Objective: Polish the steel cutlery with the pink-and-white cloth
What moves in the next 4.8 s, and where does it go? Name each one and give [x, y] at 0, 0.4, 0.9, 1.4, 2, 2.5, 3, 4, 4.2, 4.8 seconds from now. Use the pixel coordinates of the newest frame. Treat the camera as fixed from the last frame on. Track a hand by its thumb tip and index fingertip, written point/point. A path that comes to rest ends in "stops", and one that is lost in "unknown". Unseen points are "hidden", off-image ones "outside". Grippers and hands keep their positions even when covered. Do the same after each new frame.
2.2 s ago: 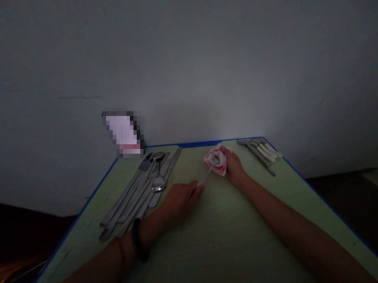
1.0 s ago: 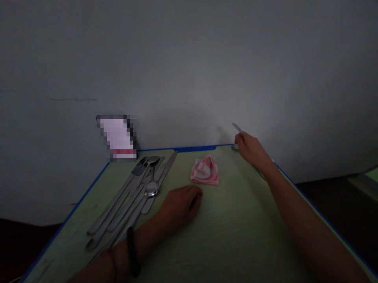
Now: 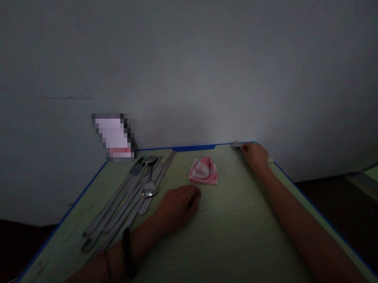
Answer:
pink-and-white cloth: [203, 171] [203, 171] [203, 171] [203, 171] [203, 171] [203, 171] [203, 171] [189, 173] stops
steel spoon: [242, 149] [241, 149] [241, 149] [242, 149] [242, 150] [242, 150] [240, 149] [246, 157] stops
left hand: [196, 199]/[198, 200] [196, 199]/[199, 200] [196, 199]/[199, 200] [196, 199]/[199, 200] [196, 200]/[199, 199] [196, 199]/[198, 200] [196, 199]/[198, 200] [147, 179]/[156, 176] [147, 184]/[158, 179] [141, 177]/[138, 173]
right hand: [244, 148]/[244, 148] [242, 149]/[242, 149] [242, 151]/[240, 147] [243, 149]/[241, 146] [243, 149]/[243, 149] [242, 152]/[243, 151] [234, 147]/[237, 140] [199, 177]/[195, 167] stops

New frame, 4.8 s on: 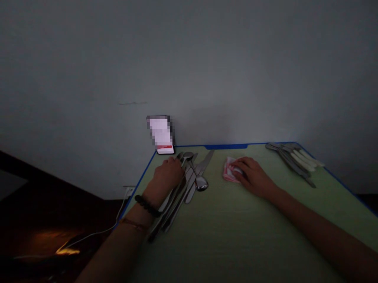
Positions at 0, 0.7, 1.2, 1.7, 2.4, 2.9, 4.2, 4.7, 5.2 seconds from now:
pink-and-white cloth: [232, 170] [232, 170] [232, 170] [232, 169] [234, 169] [241, 168] [240, 159] [235, 166] [232, 170]
steel spoon: [181, 164] [181, 168] [176, 153] [187, 160] [201, 169] [225, 173] [222, 166] [220, 166] [216, 167]
left hand: [182, 169]/[179, 166] [184, 170]/[180, 173] [175, 155]/[172, 159] unknown
right hand: [235, 174]/[230, 166] [234, 173]/[230, 166] [234, 174]/[230, 166] [234, 174]/[230, 165] [237, 167]/[234, 165] [241, 161]/[245, 149] [242, 163]/[243, 150] [241, 164]/[235, 157] [233, 176]/[229, 169]

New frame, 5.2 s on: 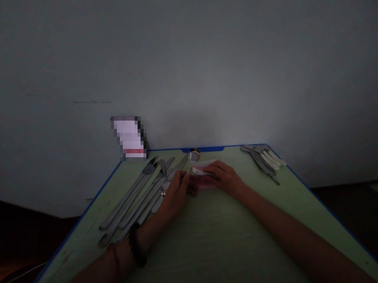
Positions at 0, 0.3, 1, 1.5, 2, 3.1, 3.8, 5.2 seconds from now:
pink-and-white cloth: [204, 175] [204, 175] [210, 173] [213, 163] [217, 162] [216, 166] [214, 172] [214, 172]
steel spoon: [188, 172] [186, 170] [194, 174] [198, 177] [197, 175] [200, 178] [202, 182] [202, 182]
left hand: [191, 175]/[191, 179] [189, 175]/[191, 175] [194, 179]/[200, 181] [198, 182]/[198, 187] [197, 178]/[201, 179] [199, 184]/[203, 190] stops
right hand: [206, 180]/[202, 173] [204, 183]/[198, 177] [214, 163]/[213, 160] [221, 156]/[221, 156] [224, 155]/[220, 154] [220, 159]/[211, 160] [211, 168]/[207, 169] [209, 168]/[206, 173]

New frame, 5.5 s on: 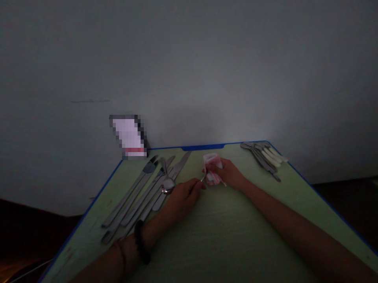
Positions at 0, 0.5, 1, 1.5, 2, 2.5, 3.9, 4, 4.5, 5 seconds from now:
left hand: [201, 184]/[205, 189] [201, 184]/[205, 190] [201, 183]/[205, 190] [208, 195]/[208, 196] [205, 188]/[206, 182] [202, 189]/[209, 188] [202, 191]/[208, 191] [202, 191]/[208, 191] [204, 194]/[209, 195] [204, 194]/[209, 197]
right hand: [209, 166]/[206, 170] [209, 166]/[206, 170] [209, 165]/[207, 170] [212, 160]/[208, 165] [215, 158]/[209, 161] [213, 165]/[208, 161] [208, 166]/[203, 162] [209, 164]/[205, 160] [211, 160]/[206, 158] [216, 154]/[208, 155]

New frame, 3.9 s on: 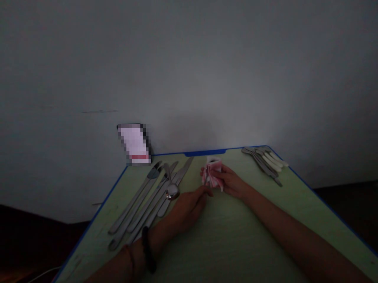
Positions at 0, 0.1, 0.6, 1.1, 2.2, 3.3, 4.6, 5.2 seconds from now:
left hand: [205, 197]/[211, 197] [206, 196]/[211, 196] [208, 200]/[213, 200] [208, 200]/[212, 202] [210, 203]/[210, 209] [212, 201]/[205, 213] [212, 206]/[199, 221] [212, 201]/[202, 214]
right hand: [211, 172]/[206, 167] [212, 169]/[208, 165] [214, 166]/[209, 164] [218, 160]/[211, 161] [218, 159]/[208, 164] [214, 162]/[206, 168] [214, 165]/[210, 170] [216, 163]/[213, 169]

